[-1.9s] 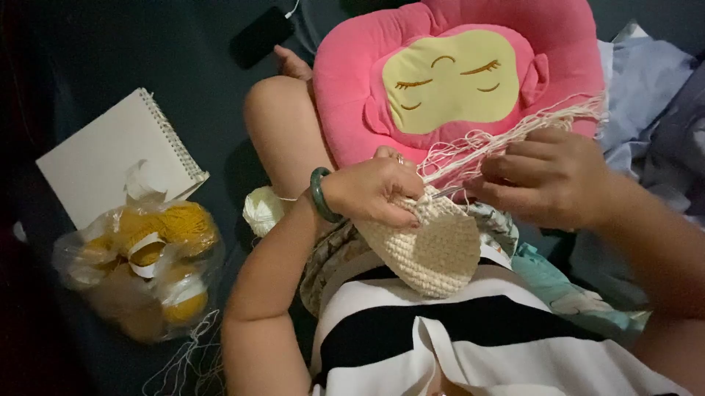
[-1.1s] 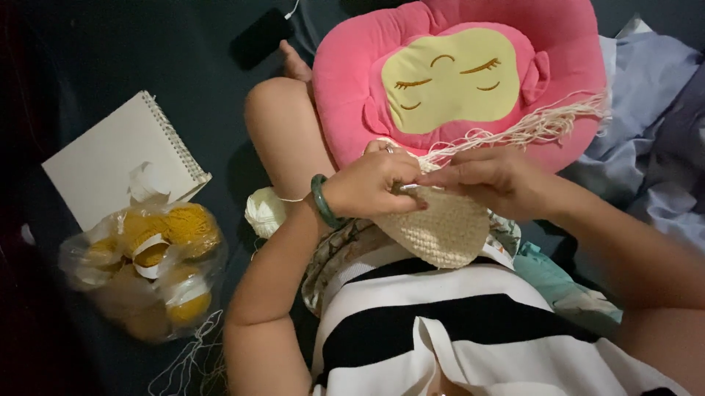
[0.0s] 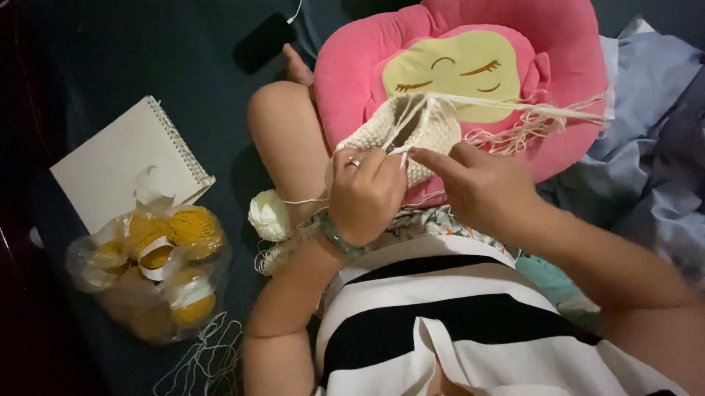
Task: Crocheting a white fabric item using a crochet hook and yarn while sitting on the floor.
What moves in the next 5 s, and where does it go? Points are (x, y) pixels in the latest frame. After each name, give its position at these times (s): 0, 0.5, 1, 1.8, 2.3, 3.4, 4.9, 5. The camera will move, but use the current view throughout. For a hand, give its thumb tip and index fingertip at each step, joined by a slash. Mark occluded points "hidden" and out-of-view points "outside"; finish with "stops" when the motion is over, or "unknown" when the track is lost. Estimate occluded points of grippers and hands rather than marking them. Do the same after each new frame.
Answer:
cream crocheted pouch: (416, 137) (424, 170) (432, 141) (422, 192) (424, 192) (430, 236) (442, 131) (433, 131)
pink-handled crochet hook: (410, 151) (435, 164) (427, 168) (406, 174) (429, 173) (462, 187) hidden hidden
loose cream yarn strands: (523, 126) (535, 123) (542, 125) (525, 129) (524, 127) (512, 131) (538, 118) (540, 118)
left hand: (403, 164)/(400, 165) (404, 177)/(404, 163) (408, 164)/(411, 165) (408, 185)/(403, 180) (420, 187)/(409, 184) (410, 219)/(400, 211) (416, 169)/(404, 157) (412, 174)/(399, 159)
right hand: (447, 174)/(414, 150) (457, 175)/(446, 168) (450, 181)/(425, 162) (445, 184)/(434, 169) (461, 183)/(449, 167) (496, 188)/(481, 182) (439, 169)/(430, 149) (445, 168)/(434, 156)

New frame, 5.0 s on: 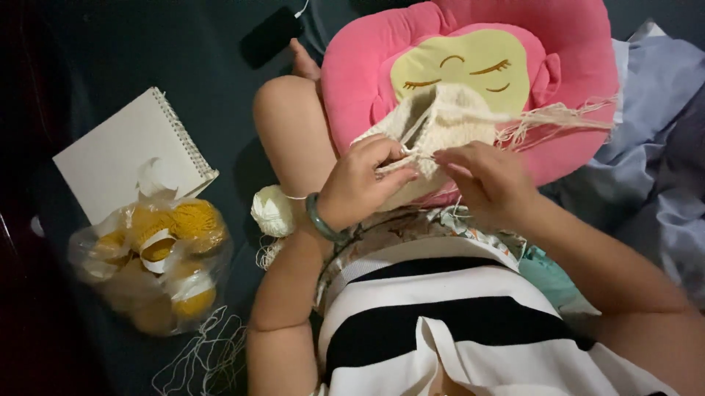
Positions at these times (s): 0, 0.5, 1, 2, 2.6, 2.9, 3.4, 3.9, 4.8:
cream crocheted pouch: (438, 132) (442, 136) (422, 134) (430, 187) (434, 215) (442, 220) (426, 177) (427, 164) (433, 151)
pink-handled crochet hook: hidden hidden hidden (433, 171) (452, 188) (462, 195) (426, 187) (451, 173) (458, 165)
loose cream yarn strands: (545, 121) (544, 123) (542, 125) (532, 129) (520, 128) (518, 129) (536, 125) (537, 122) (542, 120)
left hand: (416, 174)/(403, 159) (410, 172)/(419, 174) (409, 151)/(407, 154) (413, 185)/(407, 185) (407, 205)/(406, 204) (418, 211)/(416, 209) (400, 199)/(403, 192) (403, 183)/(397, 185) (411, 179)/(417, 169)
right hand: (449, 169)/(439, 157) (467, 185)/(444, 166) (448, 184)/(425, 158) (461, 184)/(446, 171) (490, 191)/(463, 179) (503, 185)/(489, 180) (484, 196)/(433, 187) (469, 194)/(428, 174) (477, 169)/(468, 172)

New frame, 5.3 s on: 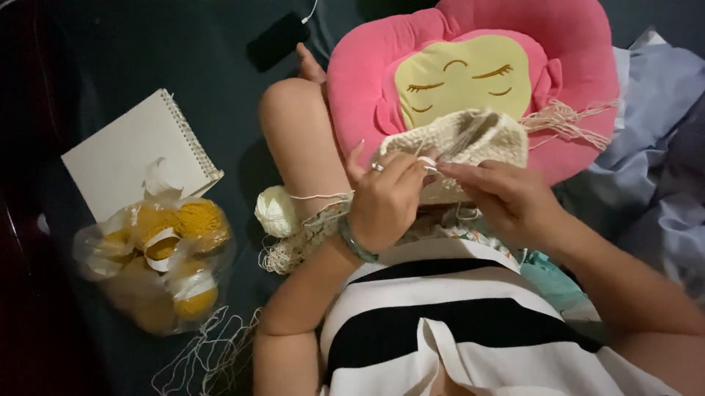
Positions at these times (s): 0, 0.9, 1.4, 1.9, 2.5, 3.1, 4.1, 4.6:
cream crocheted pouch: (457, 148) (442, 146) (439, 209) (441, 230) (434, 169) (436, 135) (243, 246) (331, 3)
pink-handled crochet hook: (438, 169) (426, 183) (450, 183) (460, 202) (456, 160) hidden (373, 244) (415, 178)
loose cream yarn strands: (560, 121) (549, 122) (529, 133) (515, 142) (563, 126) (563, 121) (534, 154) (489, 165)
left hand: (422, 172)/(432, 165) (432, 190)/(423, 163) (421, 204)/(419, 191) (414, 217)/(414, 214) (416, 188)/(408, 167) (404, 154)/(403, 148) (516, 127)/(537, 123) (565, 288)/(572, 292)
right hand: (468, 185)/(445, 166) (451, 190)/(440, 170) (481, 188)/(463, 177) (503, 196)/(480, 191) (454, 174)/(456, 161) (456, 174)/(442, 159) (367, 282)/(359, 265) outside

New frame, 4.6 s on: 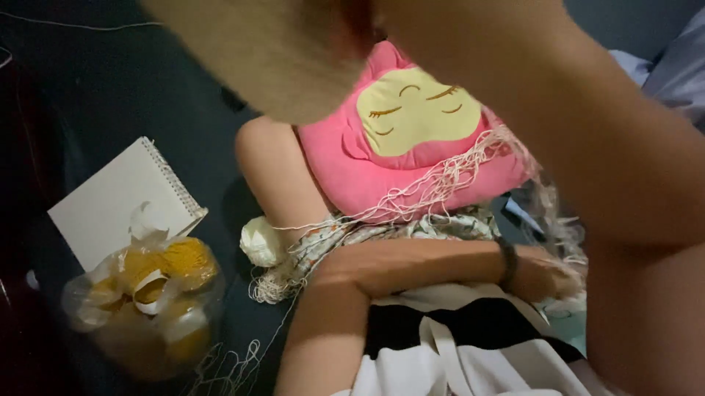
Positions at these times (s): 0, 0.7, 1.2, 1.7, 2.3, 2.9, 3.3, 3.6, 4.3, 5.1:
cream crocheted pouch: (270, 55) (367, 166) (373, 208) (385, 229) (397, 242) (346, 179) (348, 184) (348, 179) (355, 167) (370, 176)
pink-handled crochet hook: (374, 195) (408, 141) (389, 196) (388, 214) (395, 216) (362, 200) (365, 201) (367, 202) (372, 203) (373, 220)
loose cream yarn strands: (463, 174) (442, 217) (477, 154) stops
left hand: (554, 285)/(561, 288) (280, 243)/(281, 228) (357, 213)/(356, 211) (359, 219)/(353, 224) (343, 220)/(347, 230) (351, 222)/(336, 217) (371, 236)/(355, 231) (354, 215)/(340, 209) (354, 215)/(338, 210) (335, 173)/(317, 144)
right hand: (366, 10)/(378, 12) (408, 171)/(388, 139) (395, 219)/(372, 193) (407, 226)/(378, 206) (440, 236)/(375, 186) (402, 160)/(384, 147) (397, 195)/(372, 179) (395, 194)/(370, 174) (387, 200)/(386, 192) (385, 217)/(383, 213)

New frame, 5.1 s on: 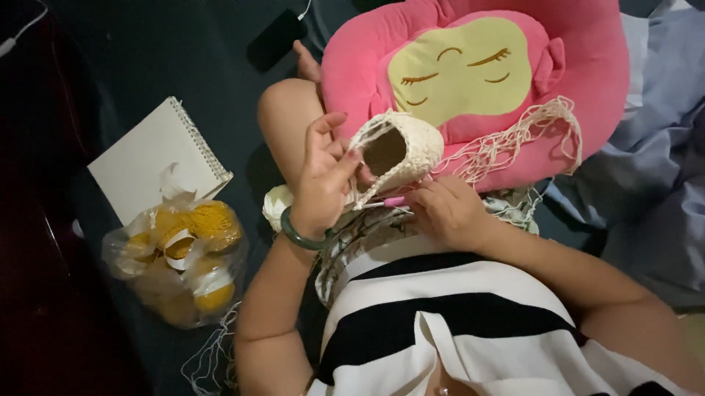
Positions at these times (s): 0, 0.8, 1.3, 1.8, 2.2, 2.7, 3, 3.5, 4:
cream crocheted pouch: (394, 154) (382, 157) (405, 169) (399, 172) (395, 167) (390, 161) (399, 141) (397, 109) (398, 119)
pink-handled crochet hook: (394, 201) (384, 190) hidden hidden hidden hidden (434, 112) (434, 63) (419, 90)
left hand: (356, 149)/(338, 116) (291, 182)/(291, 155) (396, 136)/(406, 132) (397, 177)/(411, 147) (385, 244)/(377, 168) (343, 180)/(330, 183) (356, 155)/(341, 118) (332, 89)/(328, 61) (333, 85)/(325, 52)
right hand: (408, 199)/(406, 194) (414, 178)/(397, 161) (421, 192)/(401, 172) (427, 168)/(423, 158) (435, 146)/(434, 139) (463, 148)/(438, 144) (448, 112)/(443, 104) (445, 93)/(455, 69) (432, 123)/(438, 105)

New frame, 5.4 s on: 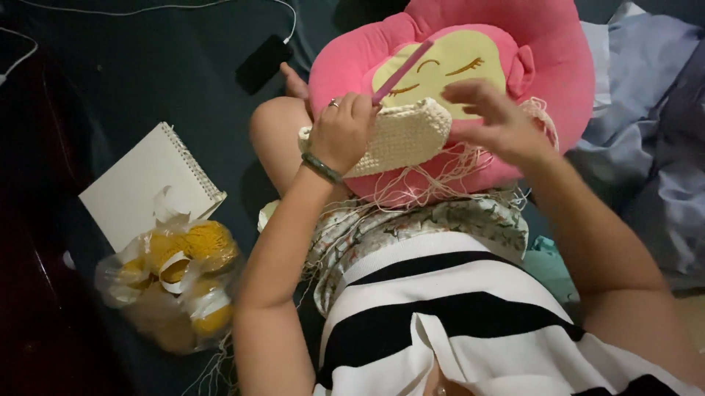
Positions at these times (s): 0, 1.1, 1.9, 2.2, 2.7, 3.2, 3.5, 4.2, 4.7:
cream crocheted pouch: (394, 136) (398, 150) (396, 143) (395, 143) (390, 134) (384, 136) (383, 136) (374, 133) (379, 156)
pink-handled crochet hook: (399, 76) (415, 119) (403, 92) (404, 93) (393, 59) (390, 65) (391, 67) (380, 68) (379, 87)
left hand: (379, 106)/(363, 112) (394, 146)/(372, 158) (380, 128)/(366, 132) (381, 129)/(368, 134) (373, 102)/(363, 100) (366, 104)/(363, 105) (361, 107)/(355, 116) (350, 88)/(338, 102) (352, 118)/(346, 129)
right hand: (443, 137)/(447, 90) (435, 163)/(433, 132) (430, 127)/(435, 113) (428, 125)/(432, 115) (424, 102)/(426, 90) (419, 100)/(420, 92) (419, 96)/(417, 90) (415, 69)/(412, 74) (417, 90)/(409, 91)

